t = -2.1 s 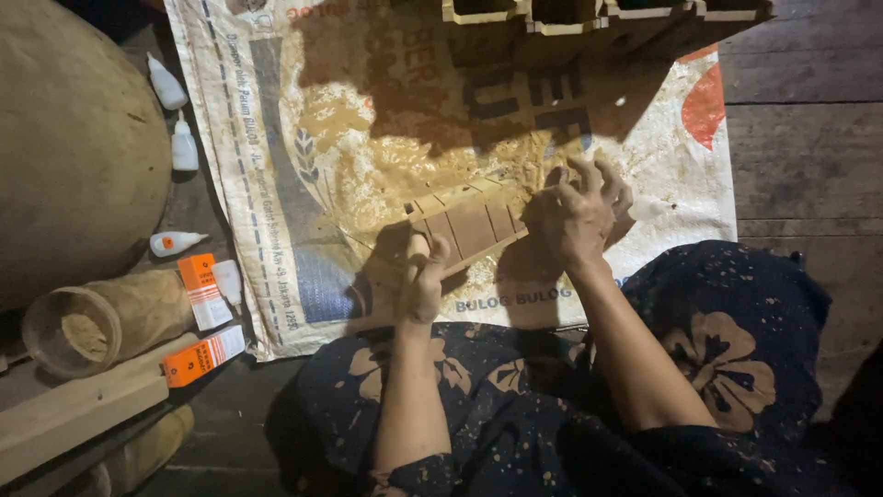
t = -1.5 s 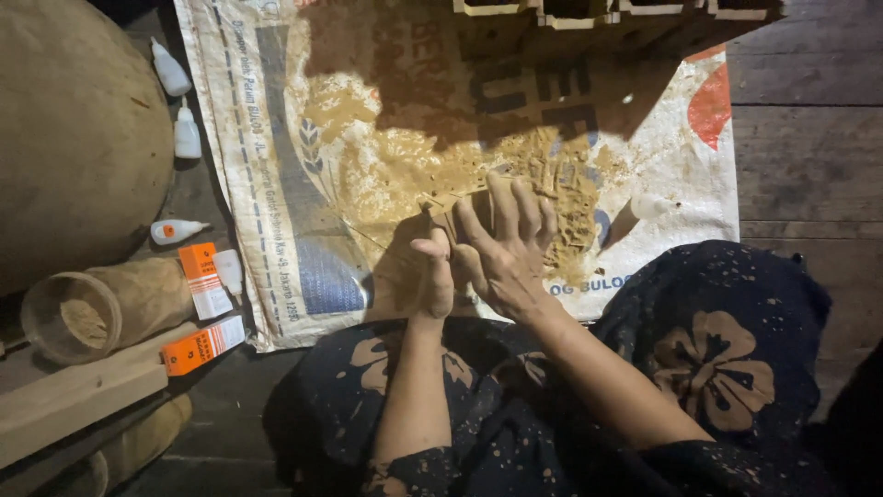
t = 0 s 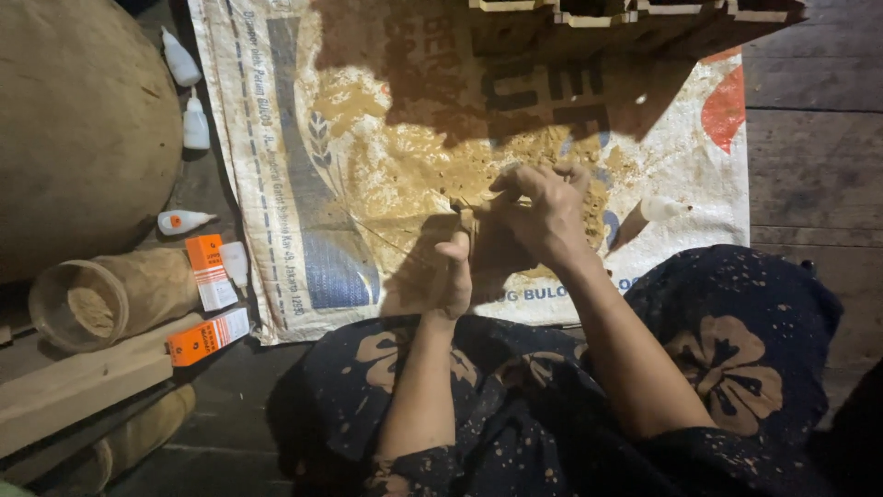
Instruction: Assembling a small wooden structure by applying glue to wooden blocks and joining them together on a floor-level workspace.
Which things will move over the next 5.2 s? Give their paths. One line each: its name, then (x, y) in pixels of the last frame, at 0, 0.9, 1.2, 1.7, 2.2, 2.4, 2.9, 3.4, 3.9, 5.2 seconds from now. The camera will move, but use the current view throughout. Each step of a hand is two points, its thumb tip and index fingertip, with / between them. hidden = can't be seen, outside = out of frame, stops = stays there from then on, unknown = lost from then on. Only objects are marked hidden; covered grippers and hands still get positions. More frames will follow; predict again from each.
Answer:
left hand: (458, 237)/(492, 235) (442, 245)/(451, 231) (445, 251)/(446, 233) (442, 235)/(418, 232) (429, 245)/(433, 246) (456, 250)/(462, 257) (445, 251)/(446, 260) (434, 242)/(425, 253) (424, 262)/(436, 254) (441, 245)/(458, 232)
right hand: (496, 205)/(499, 193) (577, 184)/(581, 184) (479, 215)/(482, 213) (503, 186)/(499, 184) (522, 196)/(518, 192) (510, 212)/(510, 187) (528, 205)/(528, 185) (524, 196)/(519, 182) (495, 187)/(488, 171) (531, 188)/(535, 175)

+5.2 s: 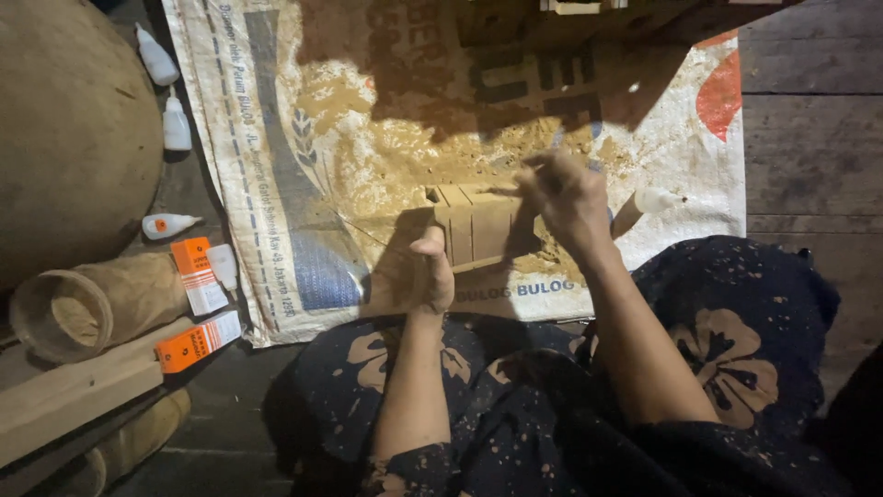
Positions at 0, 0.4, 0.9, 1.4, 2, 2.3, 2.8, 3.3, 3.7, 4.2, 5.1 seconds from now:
left hand: (433, 240)/(450, 225) (418, 238)/(443, 233) (417, 239)/(429, 221) (441, 248)/(437, 243) (416, 231)/(446, 253) (406, 233)/(433, 254) (422, 233)/(444, 256) (437, 237)/(459, 249) (427, 240)/(444, 248) (430, 230)/(455, 209) (492, 251)/(468, 247)
right hand: (523, 180)/(526, 167) (575, 178)/(579, 183) (464, 249)/(475, 207) (487, 245)/(491, 210) (480, 242)/(481, 214) (559, 197)/(559, 198) (520, 207)/(522, 205) (536, 183)/(534, 174) (579, 191)/(584, 188) (508, 200)/(507, 185) (536, 170)/(545, 183)

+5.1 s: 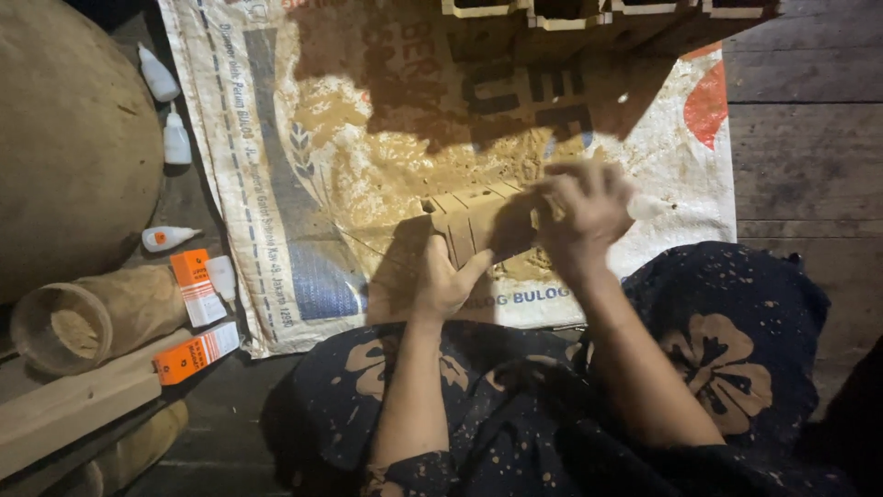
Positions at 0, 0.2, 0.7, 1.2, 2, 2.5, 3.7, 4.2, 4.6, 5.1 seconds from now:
small grooved wooden box: (480, 225) (472, 223) (471, 222) (475, 221) (479, 218) (474, 221) (475, 219) (471, 219) (447, 209) (469, 218)
left hand: (489, 260)/(466, 256) (487, 257)/(466, 254) (482, 258)/(467, 246) (476, 261)/(470, 265) (476, 254)/(457, 263) (490, 255)/(473, 254) (467, 264)/(451, 252) (465, 264)/(451, 250) (457, 246)/(437, 238) (468, 258)/(448, 252)
right hand: (531, 180)/(541, 192) (462, 230)/(466, 215) (465, 261)/(461, 222) (473, 256)/(462, 221) (565, 202)/(568, 213) (471, 219)/(469, 217) (561, 196)/(566, 198) (509, 224)/(515, 210) (594, 190)/(590, 186) (559, 197)/(564, 208)

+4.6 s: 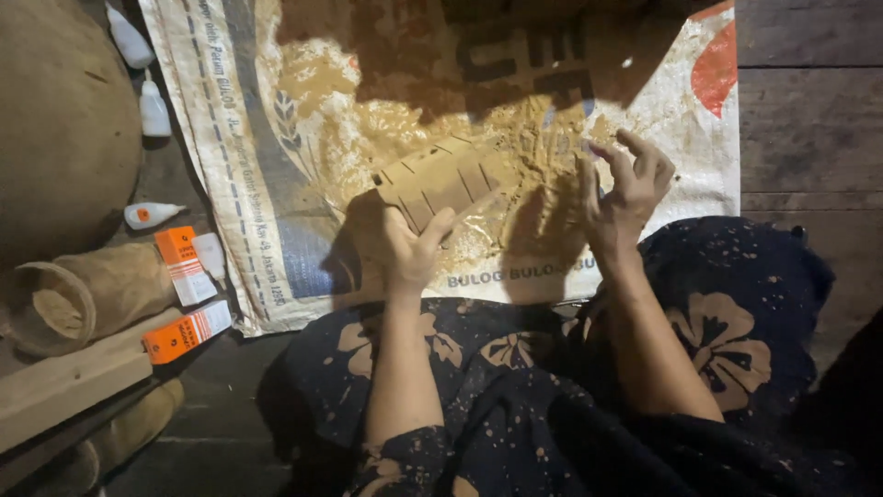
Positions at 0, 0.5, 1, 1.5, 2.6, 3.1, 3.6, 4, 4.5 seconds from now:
small grooved wooden box: (439, 182) (462, 191) (460, 191) (461, 188) (481, 193) (495, 195) stops
white glue bottle with orange sticker: (654, 175) (654, 175) (654, 175) (654, 175) (591, 160) (468, 216) (456, 221) (456, 223) (450, 225)
left hand: (450, 220)/(429, 212) (461, 233)/(441, 227) (466, 232)/(444, 225) (459, 236)/(445, 221) (429, 215)/(454, 223) (425, 213)/(455, 226) (430, 204)/(478, 187) (420, 208)/(490, 190) (426, 206)/(495, 199)
right hand: (593, 160)/(588, 156) (556, 169)/(561, 180) (499, 194)/(502, 174) (488, 212)/(483, 179) (588, 175)/(611, 157) (497, 217)/(495, 202) (487, 221)/(485, 209) (487, 222)/(485, 213) (482, 227)/(479, 219)

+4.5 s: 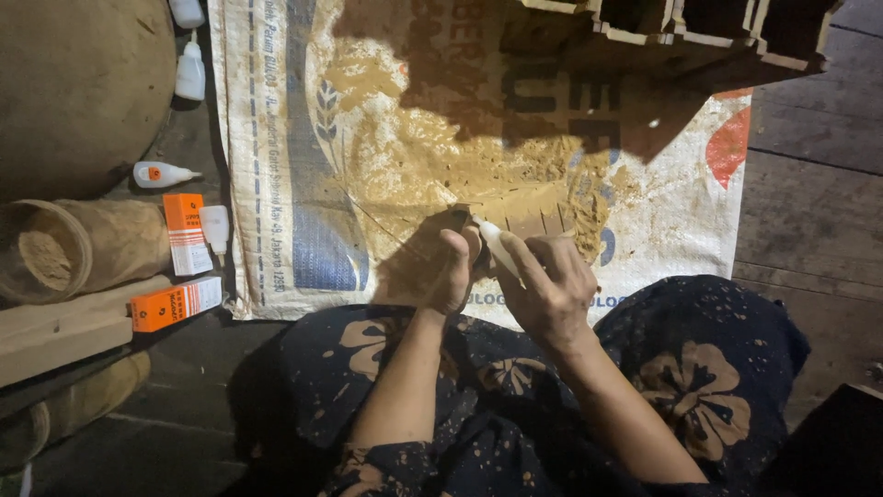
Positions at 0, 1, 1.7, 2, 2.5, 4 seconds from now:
white glue bottle with orange sticker: (498, 244) (513, 249) (537, 243) (543, 242) (557, 243) (579, 230)
left hand: (457, 222)/(517, 228) (456, 221)/(483, 211) (457, 221)/(495, 213) (461, 220)/(503, 214) (459, 235)/(508, 212) (463, 240)/(482, 213)
right hand: (505, 252)/(506, 244) (516, 257)/(516, 249) (535, 249)/(536, 242) (538, 247)/(540, 242) (551, 243)/(552, 236) (574, 232)/(576, 228)

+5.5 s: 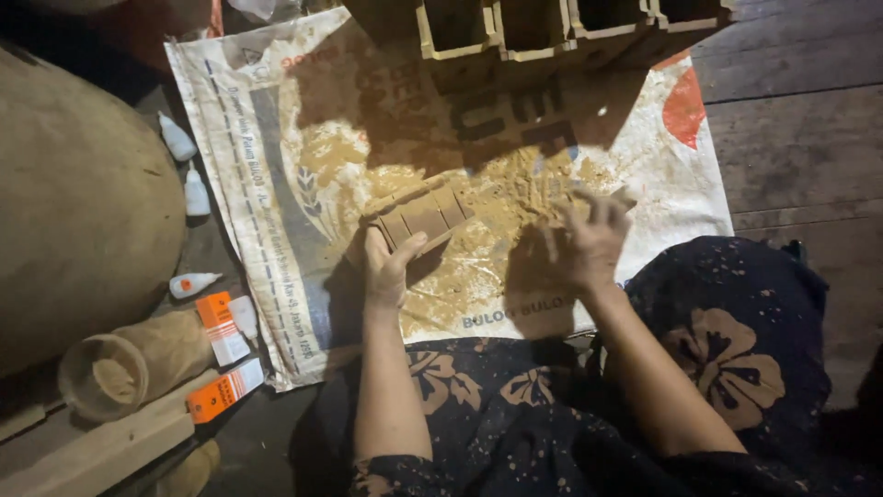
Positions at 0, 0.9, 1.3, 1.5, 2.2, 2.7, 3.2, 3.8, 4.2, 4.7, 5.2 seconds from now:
small grooved wooden box: (419, 218) (442, 225) (442, 222) (428, 221) (397, 215) (437, 224) (455, 232) (454, 234) (453, 237) (438, 232) (456, 236)
left hand: (423, 240)/(397, 218) (446, 256)/(429, 237) (451, 249)/(432, 227) (441, 246)/(416, 223) (403, 240)/(382, 230) (439, 255)/(417, 240) (453, 266)/(434, 247) (435, 271)/(419, 247) (440, 273)/(425, 249) (428, 262)/(413, 239) (452, 270)/(435, 244)
right hand: (547, 220)/(555, 205) (495, 199)/(497, 199) (519, 206)/(501, 197) (557, 188)/(550, 192) (547, 220)/(554, 189) (553, 234)/(560, 229) (509, 211)/(513, 208) (511, 209)/(511, 193) (507, 220)/(511, 195) (585, 245)/(586, 241) (544, 229)/(546, 228)

